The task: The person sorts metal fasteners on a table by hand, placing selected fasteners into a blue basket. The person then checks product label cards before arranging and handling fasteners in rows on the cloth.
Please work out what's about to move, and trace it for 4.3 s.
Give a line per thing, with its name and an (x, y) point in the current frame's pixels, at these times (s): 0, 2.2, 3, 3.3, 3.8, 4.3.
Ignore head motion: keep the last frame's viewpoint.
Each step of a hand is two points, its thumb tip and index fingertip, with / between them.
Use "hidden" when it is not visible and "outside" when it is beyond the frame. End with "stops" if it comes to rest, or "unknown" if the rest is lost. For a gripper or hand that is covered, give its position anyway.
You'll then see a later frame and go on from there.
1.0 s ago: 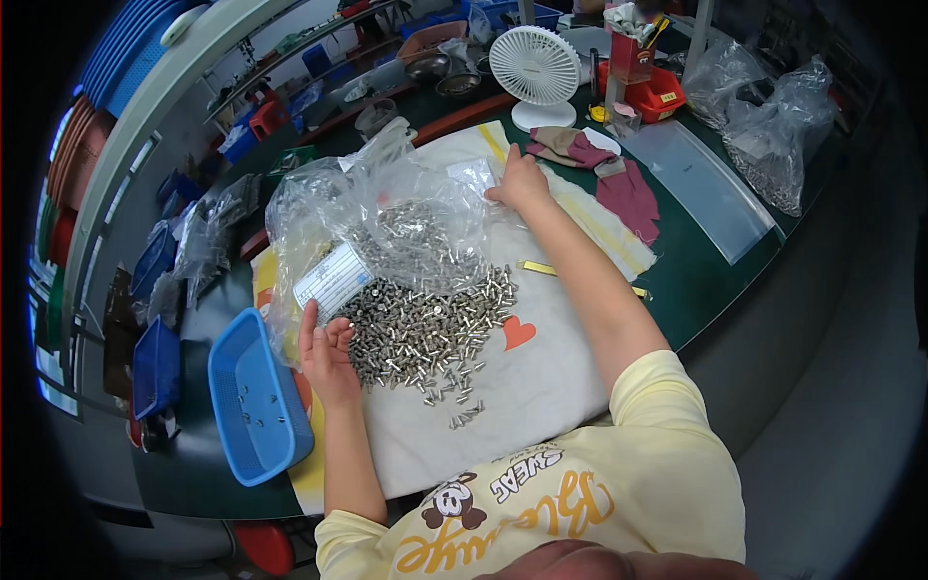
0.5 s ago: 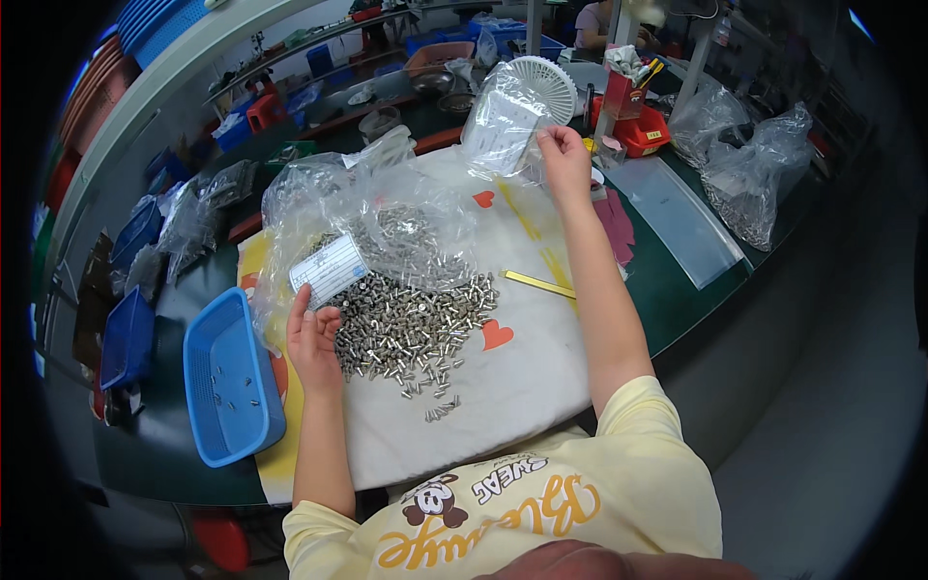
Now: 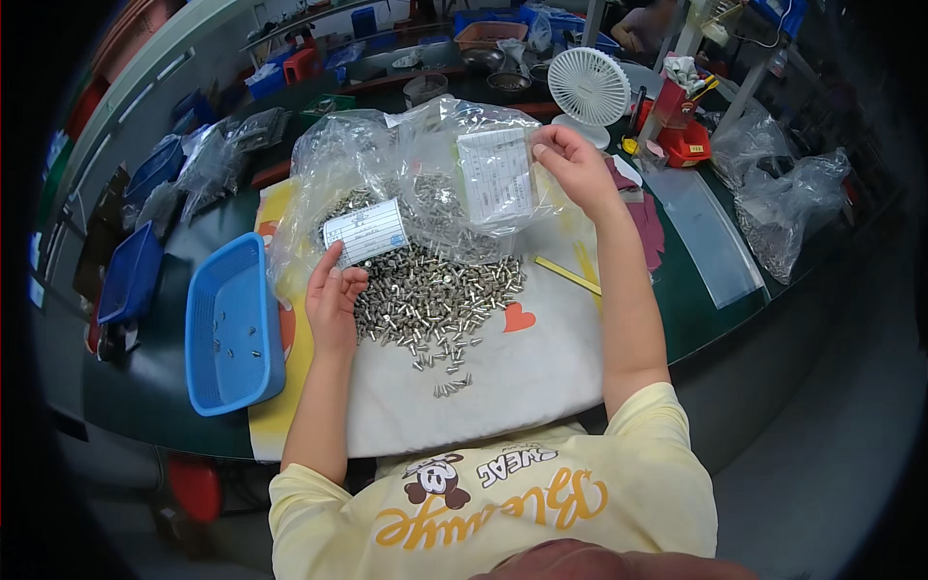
white and blue label card: (364, 232) (387, 242) stops
small clear bag with paper slip: (494, 174) (496, 226) (510, 166) (522, 144) (552, 181) (552, 181)
left hand: (335, 270)/(337, 244) (357, 276)/(360, 253) (359, 275)/(361, 252) (360, 276)/(361, 252) stops
right hand: (536, 146)/(531, 139) (512, 186)/(503, 177) (548, 137)/(543, 129) (558, 139)/(565, 124) (812, 321)/(710, 350) (798, 515)/(744, 476)

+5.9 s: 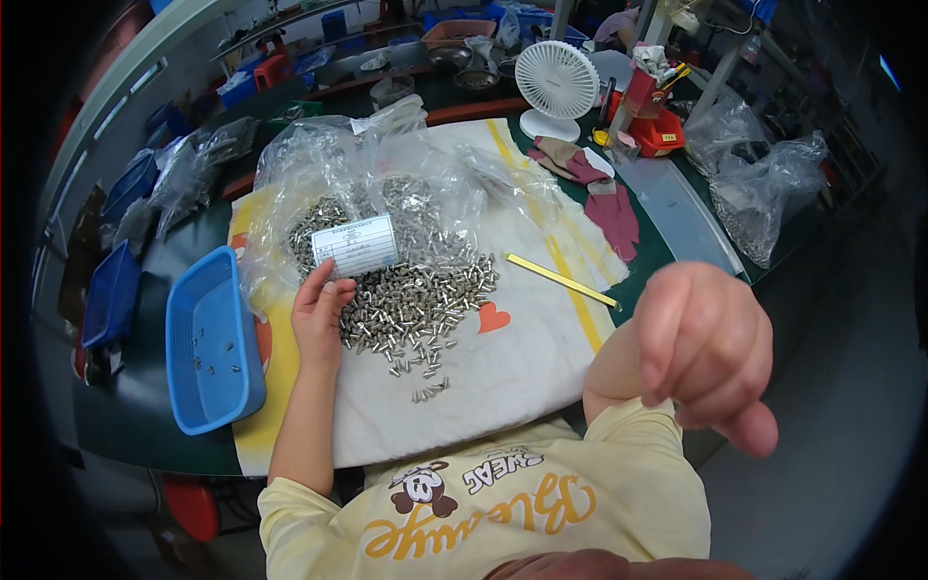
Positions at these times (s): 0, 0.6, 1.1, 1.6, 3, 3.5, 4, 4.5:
white and blue label card: (354, 246) (349, 251) (345, 249) (344, 250) (303, 240) (306, 242) (307, 241) (295, 241)
small clear bag with paper slip: (508, 180) (497, 136) (481, 172) (496, 180) stops
large clear plastic bag: (365, 181) (365, 181) (365, 181) (365, 181) (331, 187) (333, 187) (333, 187) (340, 186)
left hand: (330, 285)/(327, 261) (329, 289)/(327, 266) (322, 289)/(323, 265) (316, 290)/(316, 266) (292, 282)/(292, 261) (294, 284)/(294, 263) (296, 284)/(295, 262) (283, 281)/(283, 259)
right hand: (773, 441)/(692, 406) (524, 161)/(510, 147) (504, 196)/(488, 194) (532, 192)/(525, 188) (363, 218)/(365, 181) (364, 217)/(365, 183) (363, 218)/(365, 183) (402, 149)/(400, 113)

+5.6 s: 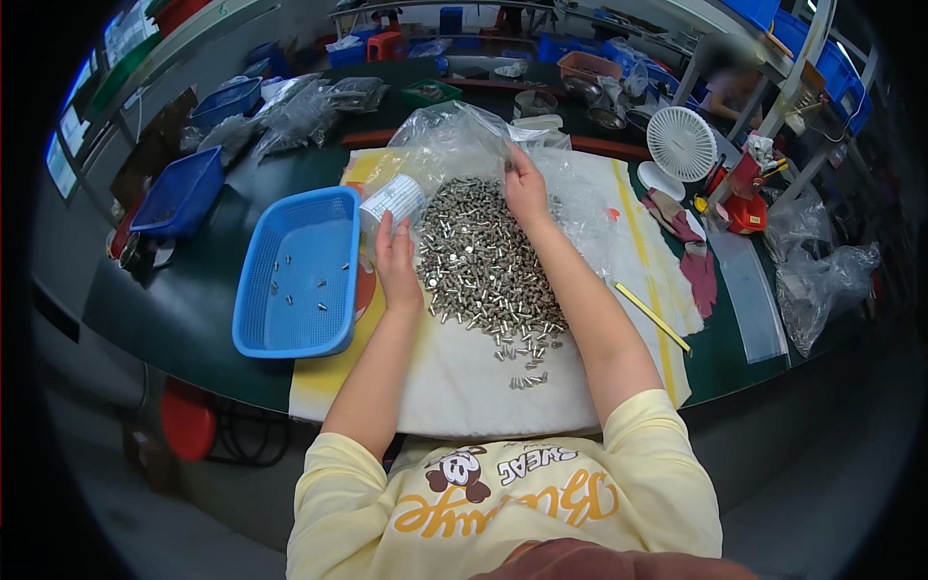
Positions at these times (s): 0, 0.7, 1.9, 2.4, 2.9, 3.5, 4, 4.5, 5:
white and blue label card: (392, 204) (398, 190) (721, 269) stops
large clear plastic bag: (454, 145) (518, 148) (512, 206) stops
left hand: (397, 228)/(388, 213) (398, 223)/(391, 204) (453, 263)/(464, 252) (490, 358)/(496, 331) (506, 396)/(515, 357) (503, 398)/(517, 356) (509, 399)/(517, 360) (510, 401)/(521, 352) (514, 404)/(535, 354)
right hand: (501, 165)/(499, 141) (545, 179)/(534, 156) (745, 271)/(766, 276) (667, 286)/(659, 281) (540, 393)/(539, 376) (534, 400)/(533, 381) (529, 398)/(533, 384) (529, 401)/(534, 386) (533, 406)/(536, 388)

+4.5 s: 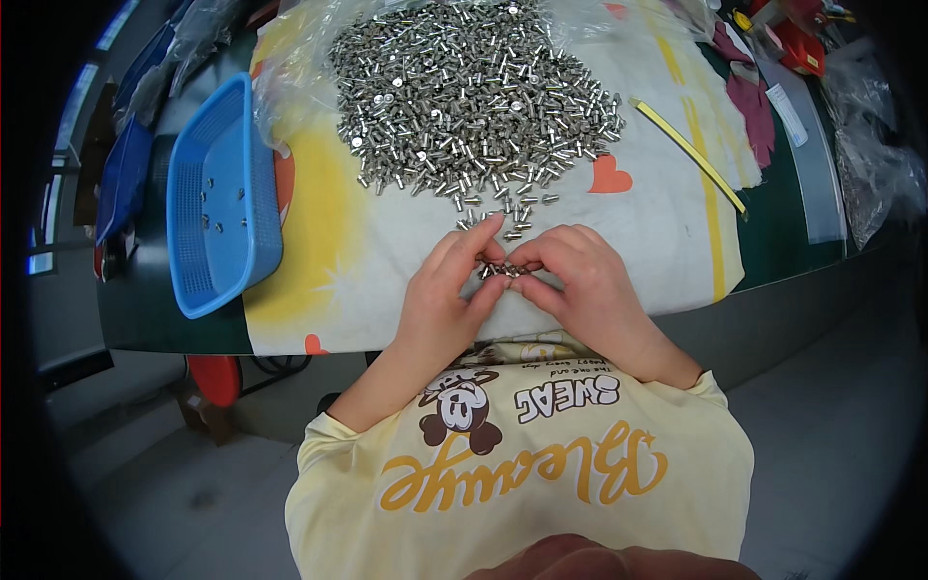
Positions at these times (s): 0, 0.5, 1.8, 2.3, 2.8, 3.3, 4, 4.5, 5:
small bunch of metal fasteners: (503, 270) (515, 278) (503, 270) (505, 268) (534, 277) (529, 281) (532, 273) stops
left hand: (498, 283)/(501, 216) (503, 288)/(519, 220) (500, 272)/(492, 194) (505, 286)/(523, 223) (518, 272)/(523, 244) (518, 275)/(518, 247) (525, 282)/(523, 241) (523, 281)/(519, 243) (525, 285)/(531, 251)
right hand: (522, 284)/(526, 264) (528, 292)/(529, 268) (527, 282)/(523, 258) (550, 271)/(546, 262) (544, 267)/(536, 253) (539, 269)/(529, 258) (543, 261)/(530, 251) (542, 259)/(532, 251) (538, 253)/(515, 253)

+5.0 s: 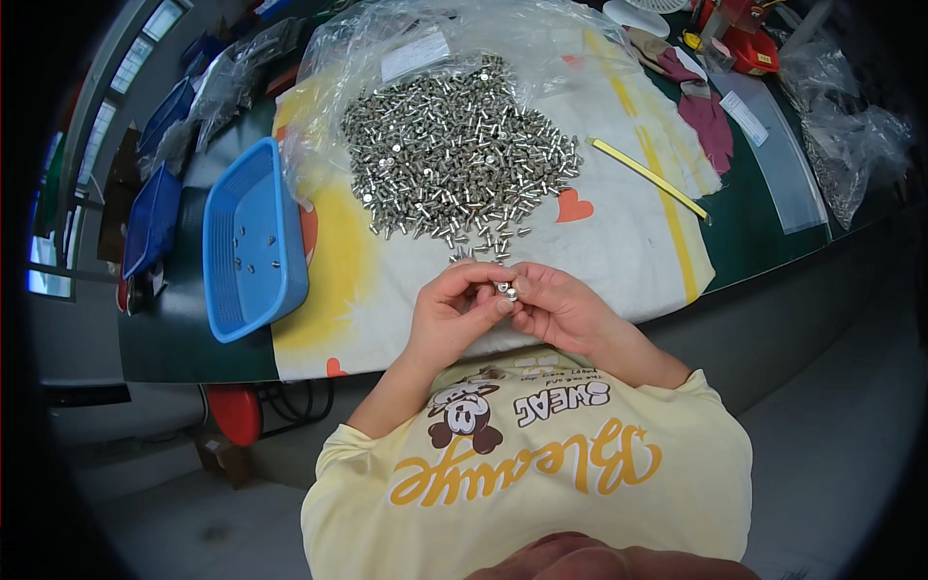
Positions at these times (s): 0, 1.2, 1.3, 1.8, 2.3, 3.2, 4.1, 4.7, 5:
small bunch of metal fasteners: (506, 290) (504, 283) (504, 287) (522, 299) (524, 301) (527, 303) (239, 262) stops
left hand: (507, 304)/(509, 275) (500, 293)/(504, 274) (503, 295)/(506, 275) (526, 303)/(531, 293) (527, 307)/(529, 296) (530, 309)/(532, 296) (258, 264)/(249, 251) (479, 294)/(475, 276) (483, 295)/(481, 277)
right hand: (516, 277)/(499, 279) (519, 288)/(513, 270) (519, 293)/(512, 276) (536, 302)/(533, 290) (537, 303)/(536, 291) (539, 303)/(539, 293) (548, 253)/(547, 240) (525, 291)/(514, 280) (512, 297)/(503, 283)

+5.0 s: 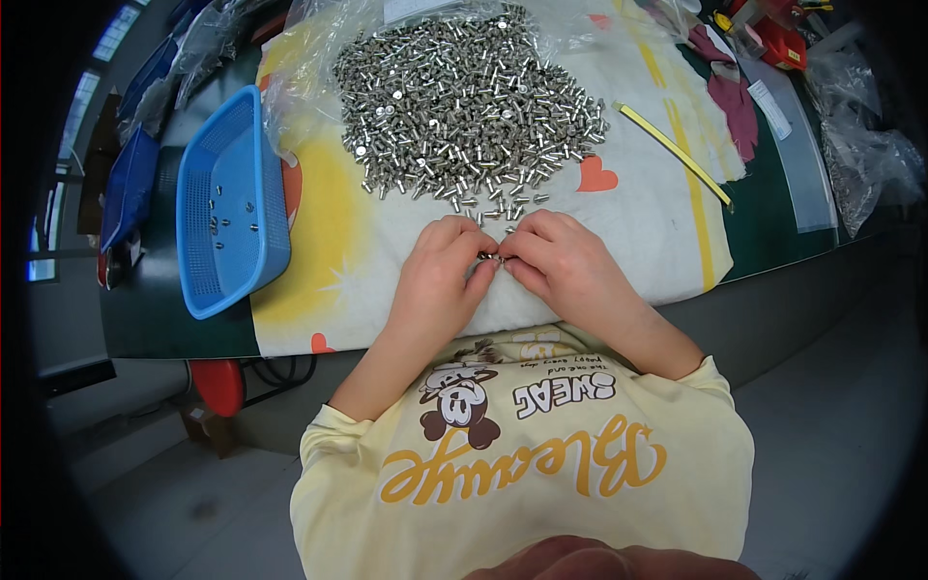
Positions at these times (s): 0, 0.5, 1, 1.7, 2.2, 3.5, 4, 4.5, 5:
small bunch of metal fasteners: (494, 258) (496, 268) (500, 271) (489, 272) (504, 271) (504, 277) (508, 283) (496, 260) (259, 220)
left hand: (488, 266)/(487, 245) (485, 277)/(490, 251) (491, 297)/(488, 247) (459, 290)/(480, 237) (485, 295)/(500, 233) (495, 290)/(488, 223) (495, 292)/(504, 228) (492, 267)/(502, 227) (239, 222)/(255, 189)
right hand: (521, 269)/(513, 253) (527, 274)/(521, 261) (527, 282)/(522, 264) (522, 288)/(514, 269) (533, 275)/(531, 261) (521, 288)/(519, 264) (522, 294)/(521, 279) (512, 275)/(516, 255) (545, 236)/(542, 197)

